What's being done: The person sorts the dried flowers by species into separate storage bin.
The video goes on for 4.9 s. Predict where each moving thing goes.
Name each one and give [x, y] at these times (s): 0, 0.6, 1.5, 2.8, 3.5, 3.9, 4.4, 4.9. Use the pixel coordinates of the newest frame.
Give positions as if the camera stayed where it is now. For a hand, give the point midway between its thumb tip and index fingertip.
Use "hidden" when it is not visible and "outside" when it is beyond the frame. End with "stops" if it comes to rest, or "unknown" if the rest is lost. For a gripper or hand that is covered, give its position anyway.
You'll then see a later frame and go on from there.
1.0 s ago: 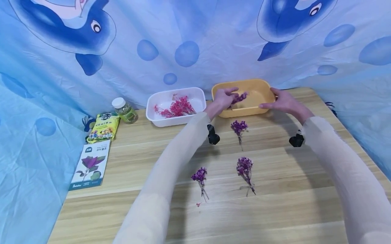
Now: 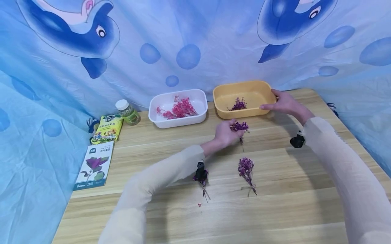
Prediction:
purple dried flower bunch: [240, 128] [242, 130] [242, 124] [247, 91] [246, 97] [245, 104] stops
left hand: [238, 125] [241, 129] [240, 124] [243, 91] [243, 96] [244, 96] [239, 96] [220, 114]

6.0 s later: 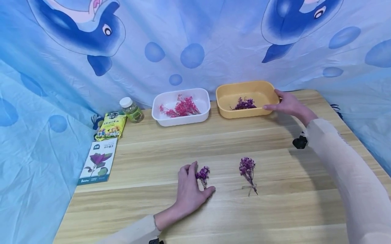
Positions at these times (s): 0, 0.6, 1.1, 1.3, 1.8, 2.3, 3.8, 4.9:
purple dried flower bunch: [203, 176] [203, 174] [203, 175] [204, 174] [201, 163] [203, 151] [230, 91] [233, 101]
left hand: [202, 176] [203, 177] [200, 177] [200, 174] [198, 163] [198, 149] [225, 87] [227, 82]

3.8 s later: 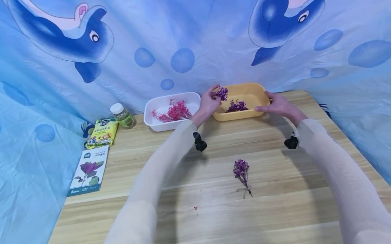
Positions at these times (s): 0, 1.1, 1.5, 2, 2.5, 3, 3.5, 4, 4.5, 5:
purple dried flower bunch: [221, 94] [224, 105] stops
purple dried flower bunch tied with twine: [242, 173] [242, 173] [242, 173] [242, 173] [242, 173] [242, 173] [242, 173] [245, 170] [241, 167] [237, 160]
left hand: [216, 91] [218, 85] [220, 87] [224, 105] [230, 137] [241, 168] [247, 172] [245, 171] [239, 167] [238, 158]

